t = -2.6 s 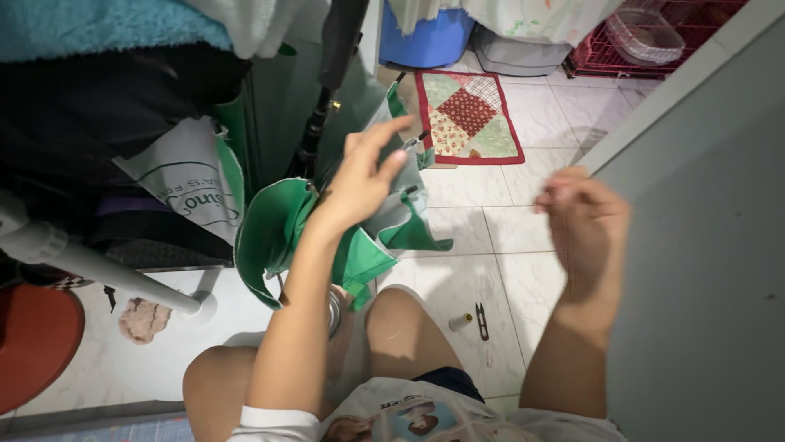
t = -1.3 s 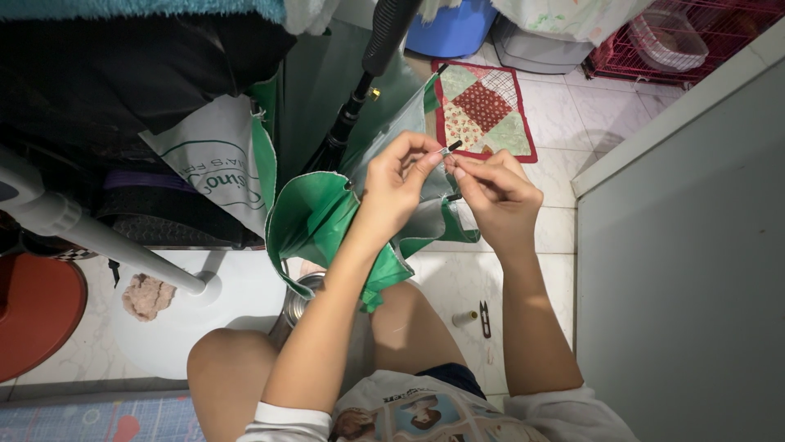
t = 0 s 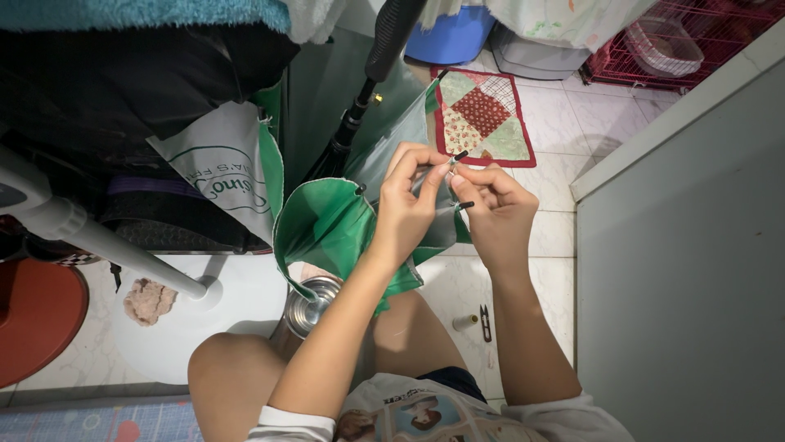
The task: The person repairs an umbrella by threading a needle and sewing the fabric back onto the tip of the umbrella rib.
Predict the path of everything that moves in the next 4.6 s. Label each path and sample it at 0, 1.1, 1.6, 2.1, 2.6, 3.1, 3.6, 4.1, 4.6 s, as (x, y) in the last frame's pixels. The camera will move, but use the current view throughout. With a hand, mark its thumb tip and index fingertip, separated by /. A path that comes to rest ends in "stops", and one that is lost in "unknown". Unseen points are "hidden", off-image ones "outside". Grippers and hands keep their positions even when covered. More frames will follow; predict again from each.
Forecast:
needle with white thread: (450, 172) (454, 172) (454, 172) (455, 172) (449, 164) (536, 177) (612, 172) (437, 154) (515, 159)
left hand: (444, 167)/(442, 163) (447, 170)/(446, 164) (445, 167)/(446, 162) (446, 166)/(449, 162) (445, 168)/(444, 160) (440, 156)/(437, 152) (426, 146)/(425, 142) (431, 153)/(429, 146) (427, 170)/(425, 144)
right hand: (458, 178)/(457, 168) (462, 177)/(465, 167) (467, 177)/(467, 168) (462, 176)/(465, 169) (454, 173)/(458, 162) (586, 148)/(596, 159) (633, 184)/(622, 167) (440, 162)/(446, 159) (529, 159)/(531, 160)

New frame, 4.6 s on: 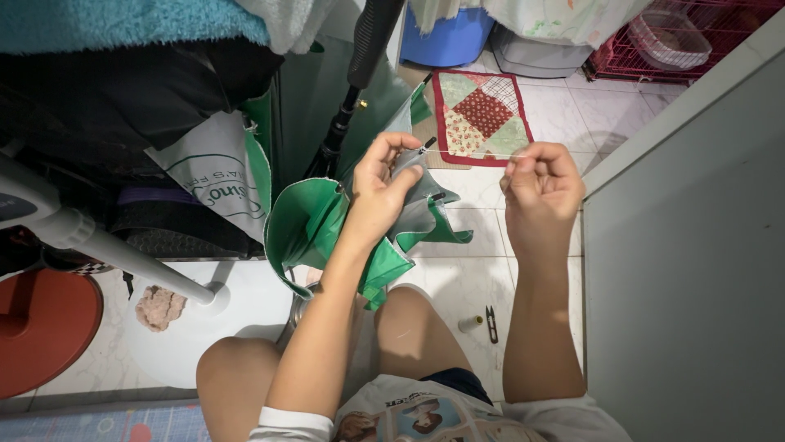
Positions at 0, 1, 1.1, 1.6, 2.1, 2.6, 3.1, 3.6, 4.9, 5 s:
needle with white thread: (505, 157) (432, 163) (428, 163) (444, 168) (441, 169) (455, 165) (435, 168) (434, 170) (437, 158) (430, 152)
left hand: (419, 171)/(417, 145) (417, 159)/(419, 148) (419, 159)/(419, 148) (426, 165)/(421, 154) (432, 165)/(430, 160) (425, 163)/(420, 156) (425, 166)/(421, 160) stops
right hand: (520, 157)/(521, 158) (441, 167)/(442, 157) (431, 166)/(436, 153) (447, 170)/(452, 170) (445, 169)/(447, 172) (471, 167)/(459, 154) (438, 172)/(443, 170) (436, 175)/(439, 171) (443, 162)/(451, 145) (432, 155)/(435, 145)

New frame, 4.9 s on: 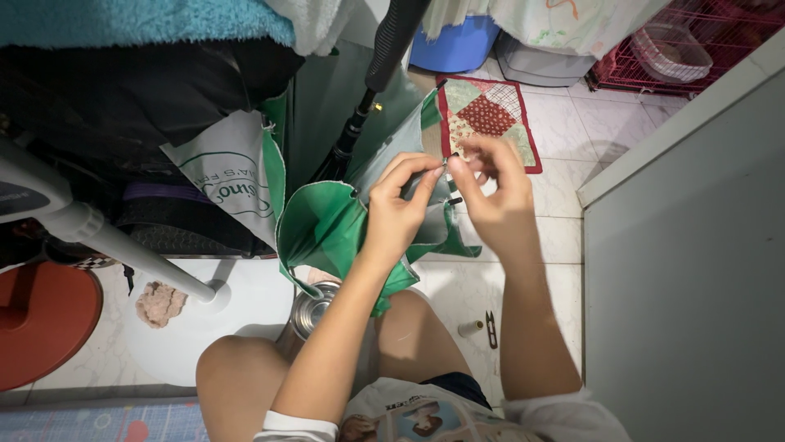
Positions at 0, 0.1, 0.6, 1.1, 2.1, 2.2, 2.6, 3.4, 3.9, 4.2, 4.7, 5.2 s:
needle with white thread: (449, 162) (442, 156) (594, 182) (479, 163) (512, 174) (509, 176) (510, 178) (441, 178) (435, 186) (432, 195) (438, 194) (452, 173)
left hand: (438, 172)/(435, 167) (438, 173)/(437, 166) (427, 162)/(425, 155) (432, 163)/(429, 157) (427, 163)/(423, 157) (427, 162)/(422, 155) (423, 158)/(419, 151) (429, 177)/(421, 168) (437, 181)/(419, 173) (425, 177)/(420, 181) (433, 179)/(431, 182) (432, 184)/(433, 171)
right hand: (455, 166)/(463, 150) (445, 159)/(447, 149) (635, 147)/(636, 147) (485, 169)/(486, 156) (532, 173)/(551, 175) (544, 187)/(548, 185) (544, 192)/(547, 186) (447, 185)/(447, 168) (439, 185)/(436, 180) (444, 189)/(445, 183) (448, 194)/(451, 182) (463, 177)/(459, 176)

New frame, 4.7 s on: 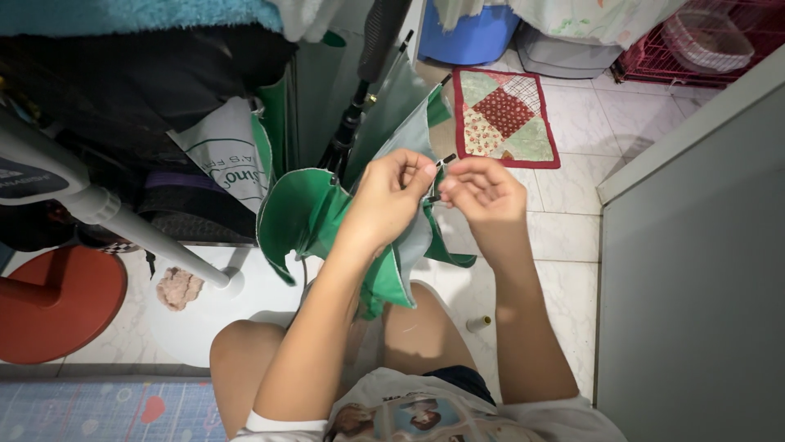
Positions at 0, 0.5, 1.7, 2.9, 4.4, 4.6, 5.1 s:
green and white umbrella: (339, 188) (342, 185) (344, 179) (351, 183) (360, 182) stops
needle with white thread: (440, 184) (454, 161) (448, 132) (447, 129) (454, 134) (447, 138) (452, 140)
left hand: (435, 168)/(434, 172) (434, 173)/(435, 161) (430, 166)/(428, 154) (444, 171)/(443, 166) (449, 154)/(449, 139) (441, 146)/(441, 135) (448, 157)/(444, 146)
right hand: (451, 184)/(454, 171) (464, 165)/(461, 165) (453, 133)/(452, 139) (453, 130)/(457, 143) (459, 135)/(466, 133) (452, 152)/(449, 136) (456, 141)/(457, 138)

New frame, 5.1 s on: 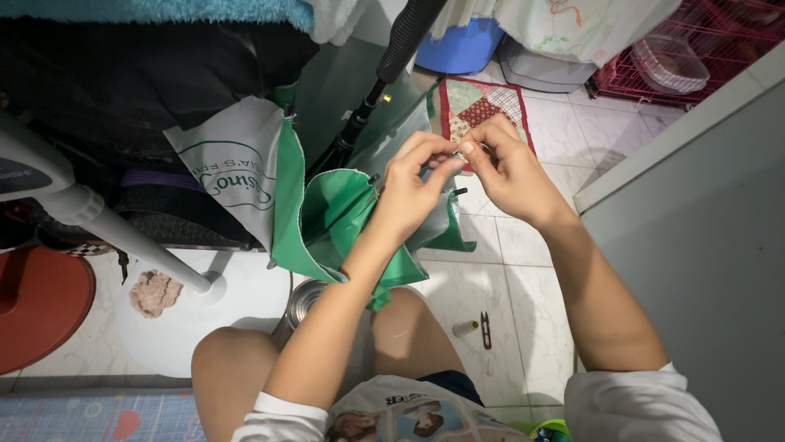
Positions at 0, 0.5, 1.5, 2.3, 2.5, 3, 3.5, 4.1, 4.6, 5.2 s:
needle with white thread: (461, 147) (463, 164) (458, 159) (457, 149) (458, 149) (463, 150) (461, 148) (461, 148) (466, 163) (458, 156)
left hand: (458, 164)/(454, 153) (441, 147)/(432, 144) (441, 167)/(436, 162) (441, 148)/(450, 134) (452, 154)/(455, 143) (455, 158)/(453, 149) (455, 160)/(454, 146) (453, 159)/(454, 145) (443, 153)/(434, 145) (453, 180)/(450, 167)
right hand: (465, 148)/(465, 146) (476, 168)/(470, 164) (473, 163)/(461, 160) (461, 155)/(459, 151) (462, 155)/(460, 153) (469, 155)/(470, 154) (464, 156)/(467, 150) (466, 152)/(463, 149) (475, 166)/(469, 162) (464, 163)/(458, 158)

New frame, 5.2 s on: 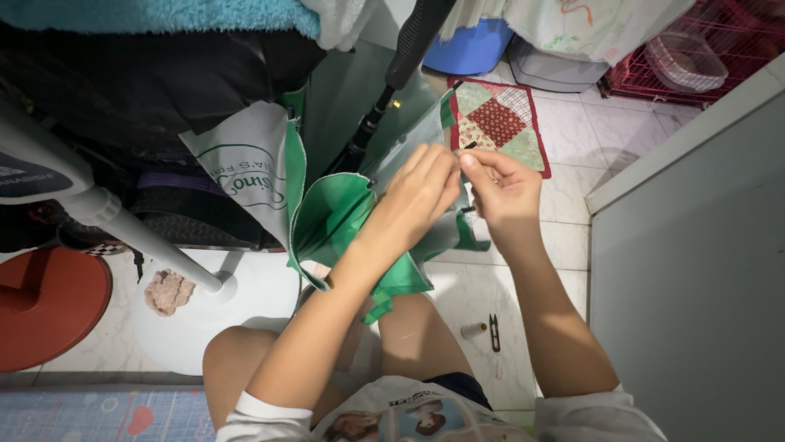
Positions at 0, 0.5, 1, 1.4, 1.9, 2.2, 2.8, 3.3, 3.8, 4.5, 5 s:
green and white umbrella: (363, 188) (365, 186) (360, 184) (363, 186) (364, 188) (363, 186) (362, 186) (366, 188) (368, 187) (343, 207) (415, 204)
needle with white thread: (461, 156) (467, 155) (471, 153) (470, 153) (469, 156) (467, 156) (471, 170) (459, 161) (471, 158) (494, 206) hidden
left hand: (456, 180)/(453, 167) (457, 163)/(462, 150) (463, 164)/(461, 151) (464, 171)/(463, 154) (460, 157)/(459, 141) (456, 162)/(457, 154) (449, 155)/(440, 148) (450, 159)/(454, 150) (455, 151)/(453, 147) (431, 146)/(423, 143) (427, 152)/(415, 149)
right hand: (468, 163)/(461, 158) (472, 162)/(469, 158) (478, 157)/(477, 157) (473, 157)/(477, 155) (473, 160)/(471, 158) (471, 159)/(469, 159) (478, 174)/(474, 171) (464, 167)/(472, 158) (473, 164)/(472, 159) (494, 208)/(492, 206) (482, 308)/(493, 295)

